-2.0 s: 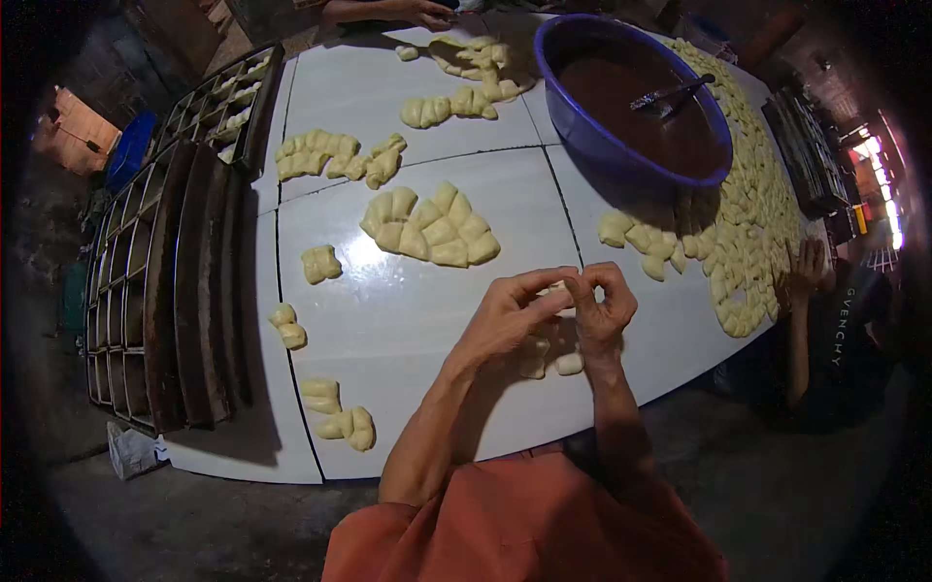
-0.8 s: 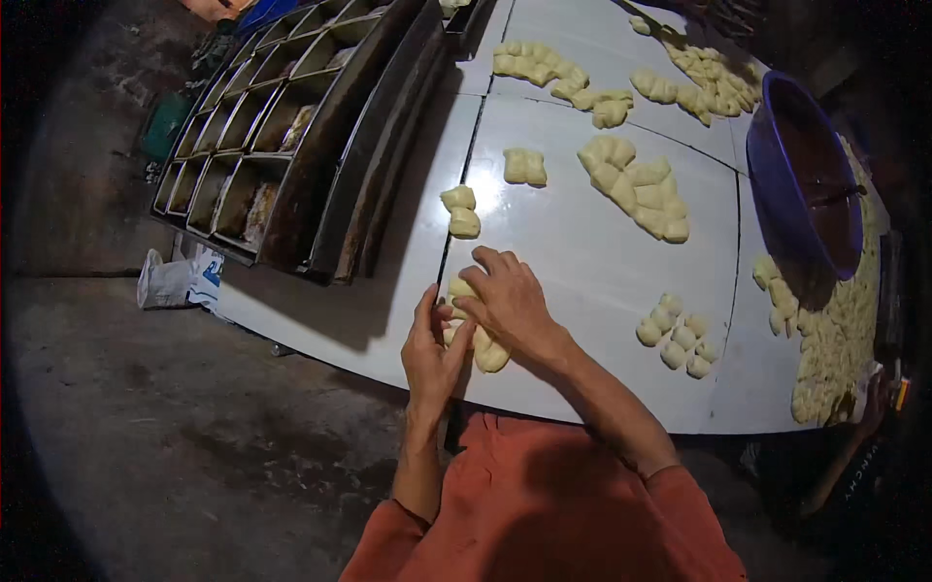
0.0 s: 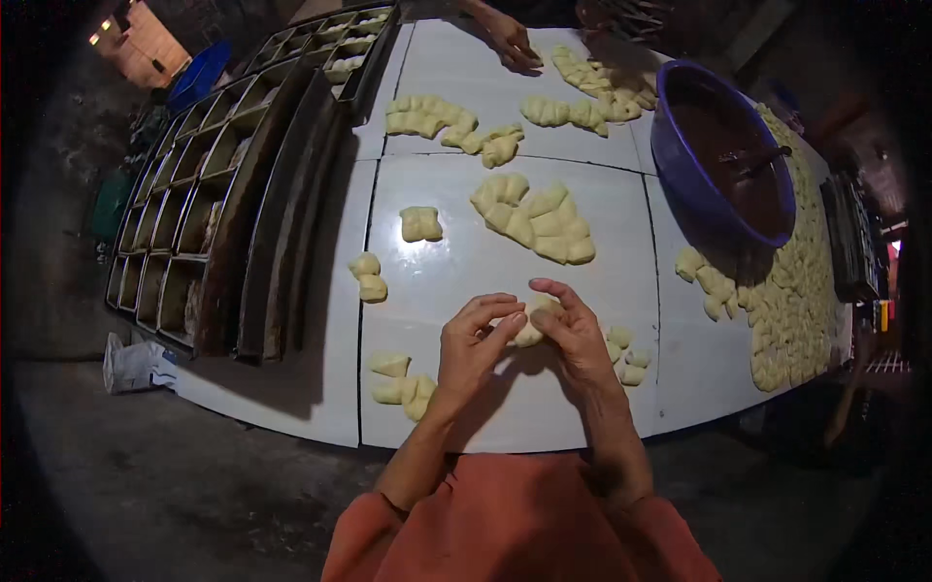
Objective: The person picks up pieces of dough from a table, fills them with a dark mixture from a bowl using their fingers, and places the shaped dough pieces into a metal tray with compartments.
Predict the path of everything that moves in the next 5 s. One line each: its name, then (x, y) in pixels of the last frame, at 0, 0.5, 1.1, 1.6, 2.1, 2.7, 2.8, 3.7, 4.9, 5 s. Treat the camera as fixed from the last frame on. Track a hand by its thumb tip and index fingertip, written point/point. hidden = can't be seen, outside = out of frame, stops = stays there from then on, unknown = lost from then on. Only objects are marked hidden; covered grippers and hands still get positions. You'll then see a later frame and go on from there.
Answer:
pale dough piece: (536, 316) (619, 291) (686, 251) (722, 181) (741, 192) (647, 262) (637, 260) (651, 295) hidden hidden
left hand: (520, 318)/(519, 303) (586, 309)/(584, 299) (677, 296)/(644, 229) (621, 277)/(613, 262) (669, 278)/(665, 268) (613, 264)/(612, 260) (617, 268)/(613, 258) (634, 298)/(642, 296) (586, 365)/(561, 324) (593, 356)/(569, 318)
right hand: (540, 313)/(532, 288) (597, 300)/(594, 287) (669, 255)/(655, 247) (711, 181)/(709, 182) (733, 178)/(726, 181) (625, 284)/(639, 255) (623, 284)/(629, 263) (636, 294)/(646, 287) (614, 331)/(608, 304) (602, 332)/(587, 309)

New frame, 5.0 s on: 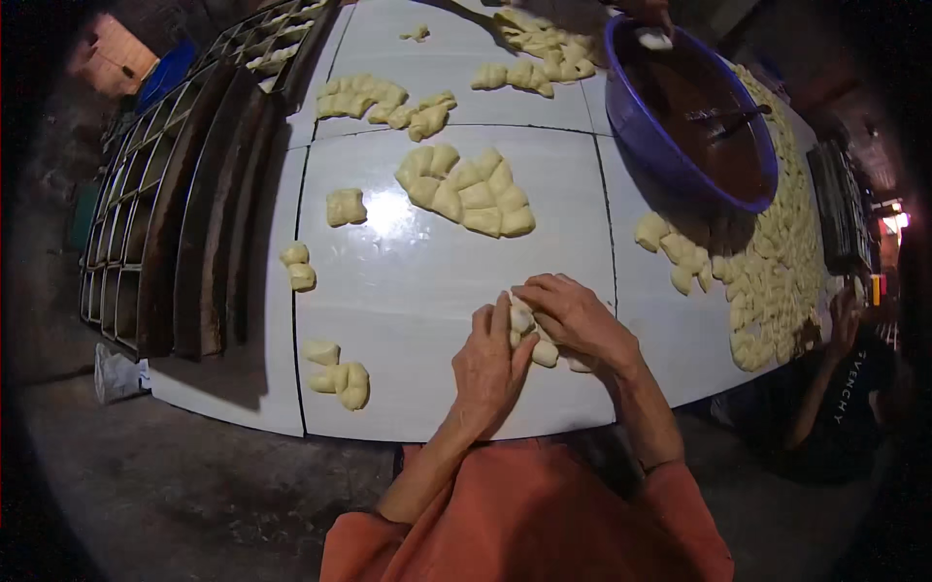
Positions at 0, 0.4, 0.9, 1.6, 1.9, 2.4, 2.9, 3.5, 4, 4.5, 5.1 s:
row of three dough buns: (518, 317) (523, 314) (155, 327) (140, 304) (138, 312) stops
row of three dough buns: (545, 349) (545, 349) (545, 349) (545, 349) (545, 349) (569, 326) (463, 332) (124, 307) (127, 296) (116, 306) (116, 306)
row of three dough buns: hidden hidden hidden (589, 341) (589, 341) (589, 341) (589, 341) (589, 341) (589, 341) (589, 341) (609, 314)
left hand: (534, 338)/(505, 297) (528, 323)/(515, 297) (175, 328)/(148, 302) (151, 317)/(148, 311) (143, 321)/(139, 316) (116, 327)/(113, 314) (112, 349)/(100, 335) (111, 316)/(108, 300) (135, 320)/(132, 307) (122, 319)/(124, 302) (100, 334)/(96, 319)
right hand: (541, 312)/(524, 287) (527, 315)/(521, 302) (165, 316)/(146, 281) (154, 292)/(136, 280) (320, 236)/(328, 208) (538, 314)/(562, 293) (468, 287)/(477, 279) (119, 277)/(131, 255) (138, 291)/(138, 280) (450, 270)/(493, 252) (602, 300)/(616, 300)

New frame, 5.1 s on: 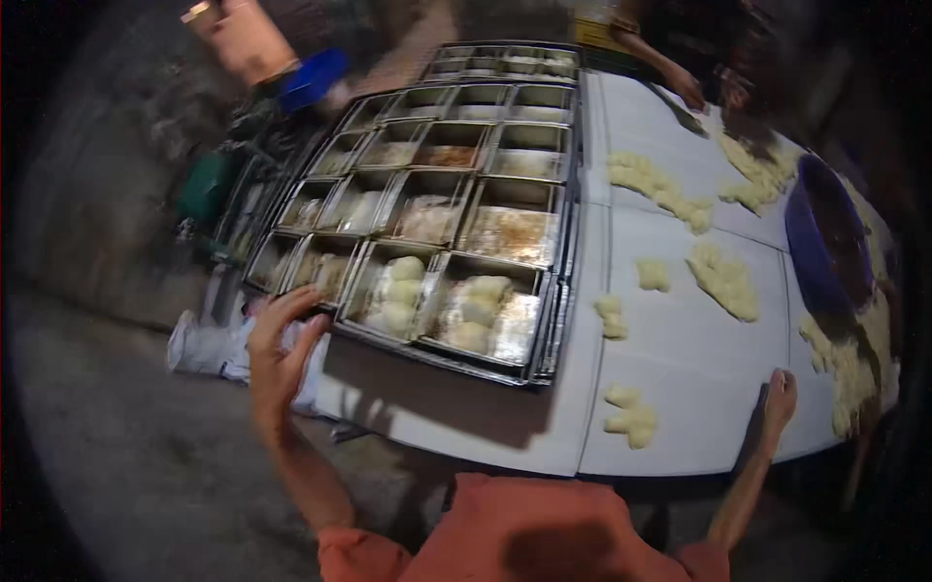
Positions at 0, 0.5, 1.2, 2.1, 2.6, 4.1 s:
row of three dough buns: (779, 384) (359, 239) (338, 268) (351, 281) (337, 273) (337, 273)
curved dough piece: (641, 426) (641, 426) (641, 426) (641, 426) (641, 426) (721, 393)
pale dough piece: (626, 420) (626, 420) (626, 420) (626, 420) (626, 420) (702, 393)
left hand: (321, 321)/(316, 300) (306, 307)/(300, 289) (339, 287)/(329, 278) (342, 286)/(348, 260) (328, 294)/(330, 254) (700, 406)/(706, 383)
right hand: (776, 373)/(780, 374) (334, 230)/(367, 227) (362, 238)/(361, 237) (371, 272)/(357, 259) (415, 222)/(422, 199) (705, 400)/(708, 385)

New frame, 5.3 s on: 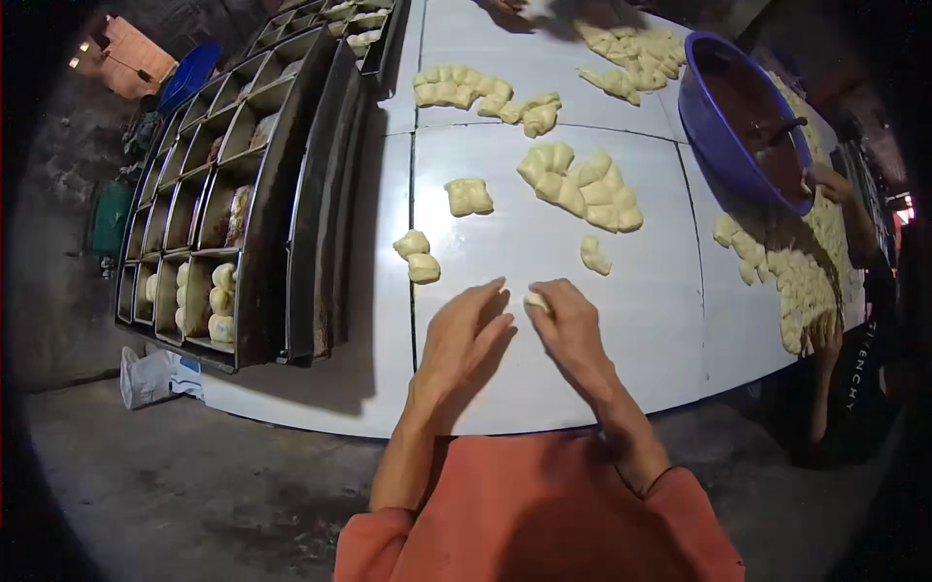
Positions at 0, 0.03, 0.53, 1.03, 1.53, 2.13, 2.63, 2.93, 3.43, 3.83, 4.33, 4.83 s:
pale dough piece: (536, 301) (542, 299) (557, 296) (599, 292) (689, 240) (729, 161) (743, 165) (652, 226) (589, 242) (566, 274) (577, 281) (552, 321)
left hand: (512, 319)/(500, 281) (517, 321)/(503, 283) (549, 314)/(543, 298) (588, 285)/(566, 248) (682, 286)/(674, 258) (625, 288)/(622, 277) (671, 243)/(665, 237) (628, 218)/(639, 225) (580, 246)/(576, 233) (570, 246)/(571, 245) (575, 281)/(582, 270) (492, 285)/(486, 278)
right hand: (532, 314)/(539, 281) (534, 311)/(541, 282) (560, 299)/(563, 293) (599, 290)/(605, 276) (721, 215)/(713, 214) (725, 165)/(721, 165) (746, 137)/(740, 145) (679, 205)/(665, 203) (584, 262)/(593, 242) (572, 288)/(571, 266) (579, 268)/(589, 266) (562, 323)/(567, 311)

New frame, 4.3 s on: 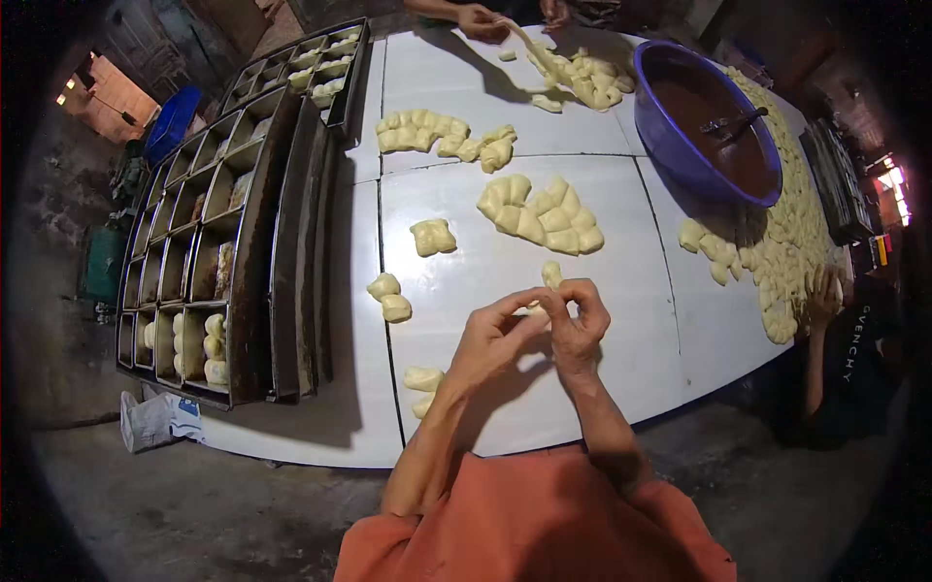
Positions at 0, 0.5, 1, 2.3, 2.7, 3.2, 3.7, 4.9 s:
pale dough piece: (540, 308) (525, 348) hidden (529, 348) stops
pale dough piece: (396, 308) (396, 308) (427, 328) (732, 163) (700, 165) (672, 221) (548, 259) (534, 310)
left hand: (538, 309)/(546, 297) (462, 319)/(457, 313) (429, 337)/(421, 325) (652, 301)/(643, 279) (634, 314)/(624, 296) (648, 235)/(651, 237) (544, 266)/(540, 256) (530, 297)/(534, 296)
right hand: (542, 295)/(552, 292) (534, 349)/(539, 337) (470, 341)/(470, 322) (731, 151)/(726, 152) (693, 167)/(691, 172) (683, 191)/(675, 192) (552, 281)/(554, 256) (544, 297)/(547, 293)

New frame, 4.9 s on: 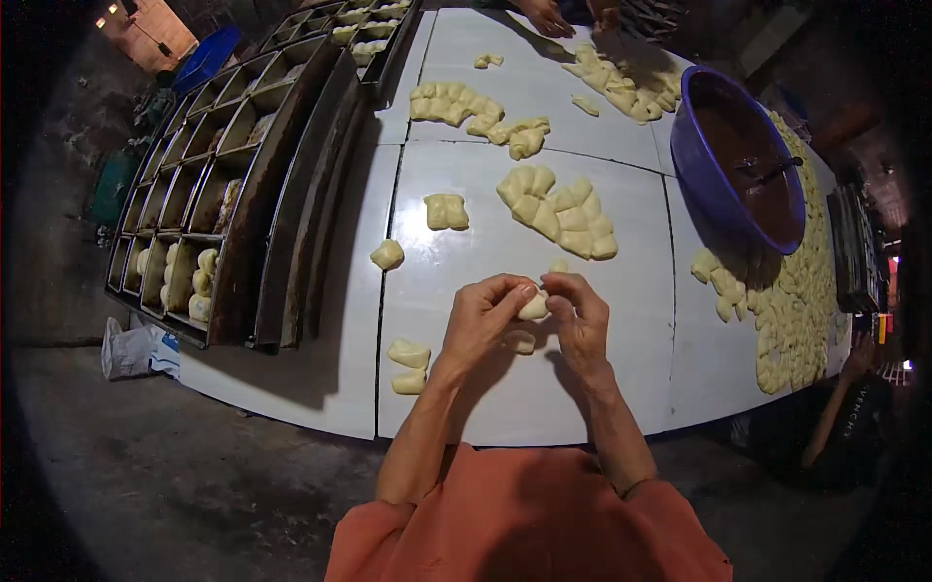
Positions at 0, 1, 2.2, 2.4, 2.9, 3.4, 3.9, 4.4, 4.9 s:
pale dough piece: (533, 304) hidden hidden hidden (520, 322) stops
pale dough piece: (409, 354) (416, 353) (541, 322) (560, 317) (631, 294) (750, 193) (739, 176) (623, 255) (566, 260)
left hand: (531, 290)/(535, 290) (416, 341)/(412, 337) (538, 326)/(497, 252) (547, 327)/(517, 248) (651, 314)/(624, 249) (624, 291)/(615, 263) (630, 295)/(623, 278) (597, 247)/(602, 248) (557, 259)/(554, 249)
right hand: (545, 293)/(549, 289) (477, 346)/(481, 318) (543, 333)/(533, 305) (561, 321)/(562, 309) (637, 290)/(633, 272) (752, 183)/(747, 179) (738, 174)/(732, 176) (640, 249)/(633, 233) (564, 270)/(565, 262)

